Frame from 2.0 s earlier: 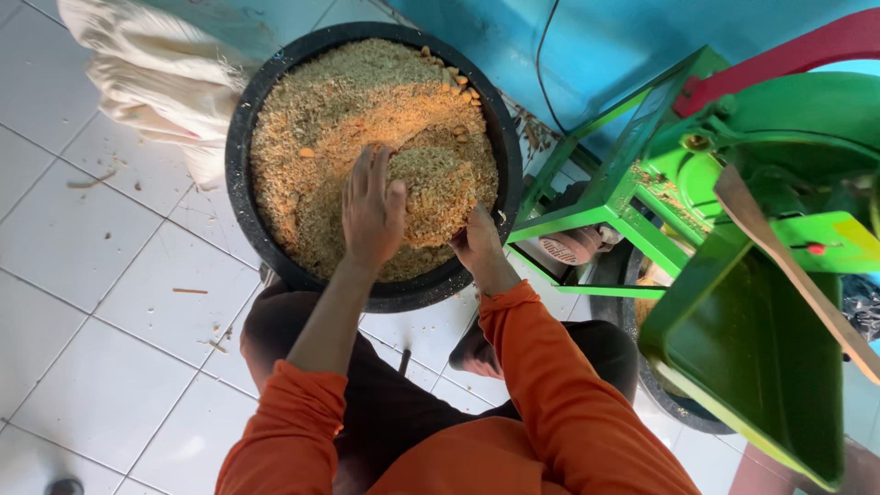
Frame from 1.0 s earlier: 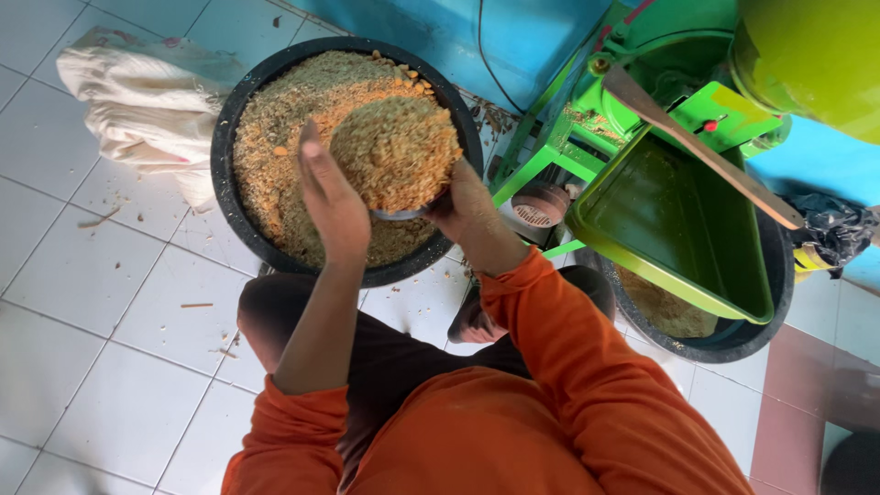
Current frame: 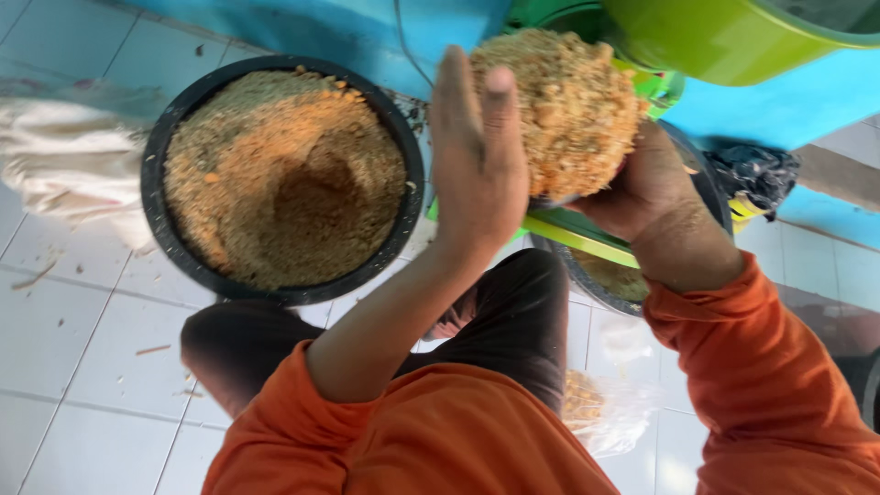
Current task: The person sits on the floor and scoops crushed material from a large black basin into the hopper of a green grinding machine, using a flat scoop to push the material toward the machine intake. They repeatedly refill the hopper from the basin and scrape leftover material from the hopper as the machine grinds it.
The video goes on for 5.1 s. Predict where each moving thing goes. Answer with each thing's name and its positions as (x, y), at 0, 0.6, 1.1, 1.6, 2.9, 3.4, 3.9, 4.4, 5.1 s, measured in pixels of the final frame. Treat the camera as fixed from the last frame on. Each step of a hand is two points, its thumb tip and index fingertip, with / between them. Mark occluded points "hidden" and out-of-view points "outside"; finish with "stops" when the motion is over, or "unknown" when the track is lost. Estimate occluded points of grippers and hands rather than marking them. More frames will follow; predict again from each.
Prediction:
black bowl with red inside: (554, 131) (605, 161) (595, 157) (600, 154) (594, 152) (609, 146) (636, 131) (621, 125) (619, 87)
left hand: (499, 97)/(444, 57) (550, 109)/(549, 101) (522, 93)/(521, 87) (523, 83)/(530, 84) (519, 93)/(517, 99) (517, 92)/(513, 90) (533, 108)/(539, 94) (538, 112)/(551, 96) (508, 86)/(527, 32)
right hand: (610, 86)/(558, 79) (642, 146)/(609, 140) (639, 147)/(611, 125) (638, 150)/(634, 114) (562, 203)/(605, 133) (584, 205)/(626, 141) (617, 194)/(672, 127) (627, 177)/(680, 114) (599, 168)/(700, 68)

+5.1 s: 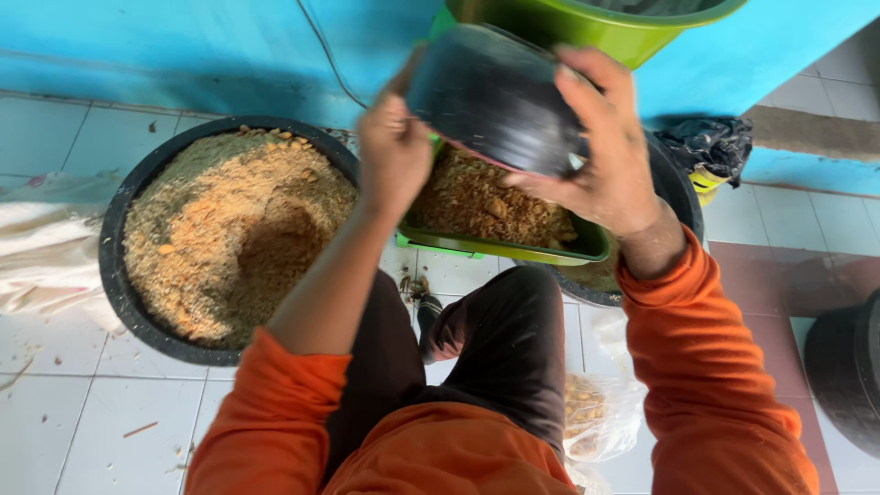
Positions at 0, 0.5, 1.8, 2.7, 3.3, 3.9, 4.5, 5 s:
black bowl with red inside: (495, 102) (200, 196) (309, 252) stops
wooden spatula: (489, 113) (504, 116) (604, 173) (595, 182) (586, 187) (574, 188) (587, 197) (552, 176)
left hand: (419, 114)/(420, 62) (171, 223)/(178, 229) (493, 215)/(491, 204) (484, 130)/(483, 137) (502, 138)/(501, 146) (496, 168)/(505, 168) (488, 133)/(490, 131) (474, 177)/(459, 184)
right hand: (506, 179)/(559, 73) (584, 139)/(592, 105) (649, 186)/(675, 185) (625, 177)/(658, 175) (626, 205)/(652, 203) (597, 208)/(620, 200) (619, 216)/(644, 214) (573, 219)/(592, 211)

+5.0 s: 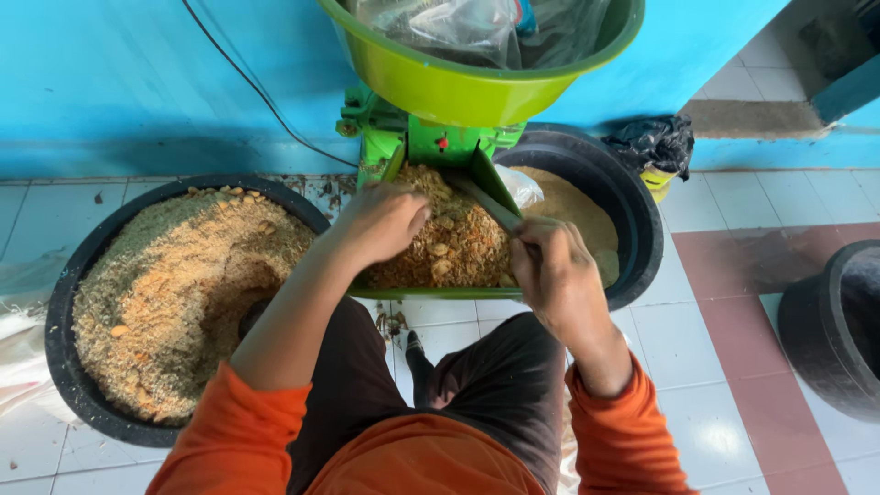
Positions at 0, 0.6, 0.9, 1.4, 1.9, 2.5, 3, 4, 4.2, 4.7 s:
wooden spatula: (495, 209) (538, 184) (538, 219) (502, 220) (480, 207) (537, 212) (511, 222) (516, 217) (495, 216) (517, 242)
left hand: (425, 215)/(412, 223) (500, 255)/(503, 238) (454, 262)/(454, 255) (433, 241)/(421, 224) (429, 235)/(412, 213) (421, 247)/(423, 230) (425, 247)/(426, 229) (404, 234)/(406, 226) (399, 228)/(401, 223) (430, 161)/(438, 166)
right hand: (519, 252)/(534, 244) (610, 200)/(632, 208) (592, 241)/(617, 234) (524, 250)/(541, 245) (507, 253)/(519, 248) (593, 249)/(619, 247) (540, 242)/(559, 239) (545, 230)/(564, 225) (528, 260)/(542, 256) (556, 288)/(569, 284)

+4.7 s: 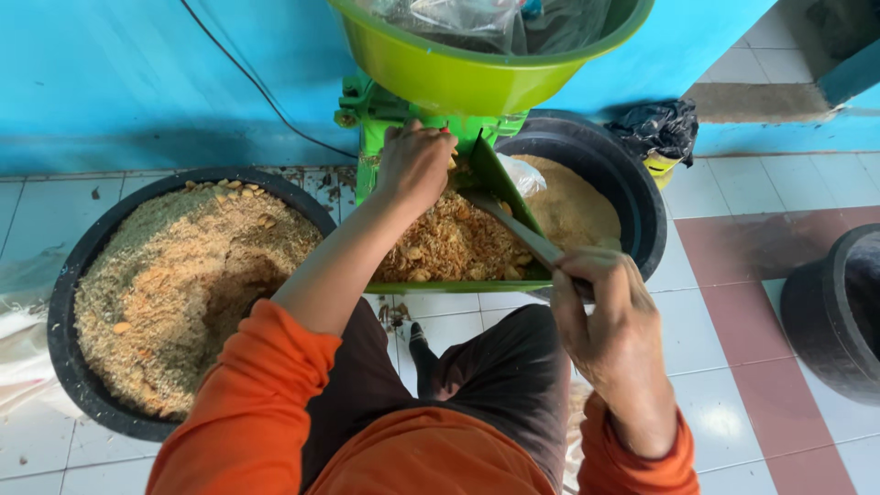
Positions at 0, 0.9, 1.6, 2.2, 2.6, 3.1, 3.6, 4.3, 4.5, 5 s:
wooden spatula: (523, 234) (496, 211) (519, 220) (495, 209) (490, 209) (475, 203) (489, 204) (541, 220) (538, 224) (493, 209)
left hand: (431, 151)/(439, 156) (413, 213)/(406, 201) (411, 177)/(410, 178) (405, 160)/(409, 163) (388, 171)/(396, 152) (405, 228)/(398, 206) (419, 234)/(409, 206) (428, 240)/(428, 216) (429, 240)/(425, 218) (407, 238)/(410, 224)
right hand: (563, 280)/(576, 276) (541, 240)/(557, 236) (563, 263)/(579, 258) (529, 242)/(545, 236) (522, 248)/(540, 244) (501, 252)/(514, 247) (507, 250)/(520, 246) (582, 243)/(603, 226) (573, 244)/(592, 235) (517, 252)/(528, 242)

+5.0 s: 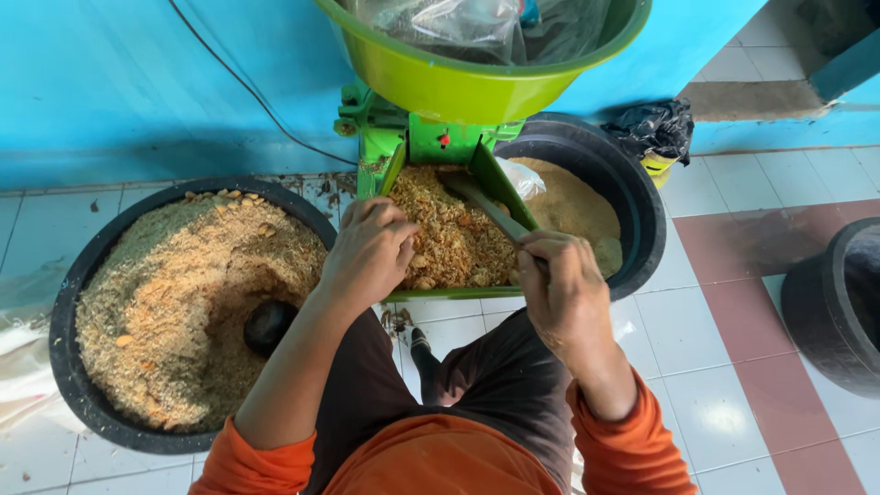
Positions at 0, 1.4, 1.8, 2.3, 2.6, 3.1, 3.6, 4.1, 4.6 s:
wooden spatula: (495, 214) (512, 222) (499, 229) (476, 205) (512, 228) (477, 206) (571, 256) (486, 217) (495, 224)
left hand: (409, 245)/(411, 231) (419, 233)/(420, 217) (415, 236)/(410, 219) (416, 241)/(412, 226) (416, 241)/(415, 229) (418, 241)/(413, 237) (433, 177)/(435, 181) (423, 230)/(418, 214) (423, 237)/(417, 216)
right hand: (520, 257)/(530, 247) (549, 270)/(564, 267) (515, 267)/(526, 259) (497, 251)/(503, 247) (539, 266)/(549, 264) (501, 255)/(507, 246) (642, 297)/(665, 288) (513, 270)/(531, 258) (529, 268)/(539, 264)

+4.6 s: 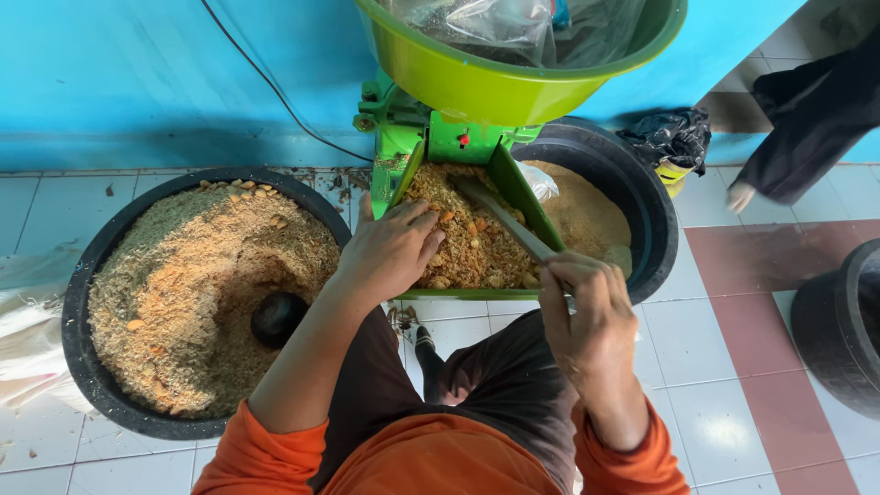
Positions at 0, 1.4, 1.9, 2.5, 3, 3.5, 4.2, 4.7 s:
wooden spatula: (512, 226) (531, 228) (535, 239) (542, 238) (515, 224) (492, 220) (546, 238) (506, 206)
left hand: (437, 236)/(431, 215) (441, 241)/(436, 225) (438, 242)/(436, 229) (430, 177)/(431, 178) (423, 172)/(431, 170) (423, 240)/(423, 221) (435, 250)/(428, 229) (439, 250)/(432, 230)
right hand: (544, 272)/(555, 268) (580, 261)/(605, 261) (579, 284)/(603, 286) (581, 276)/(598, 275) (554, 273)/(572, 267) (513, 264)/(527, 257) (583, 289)/(600, 286) (527, 254)/(534, 240)

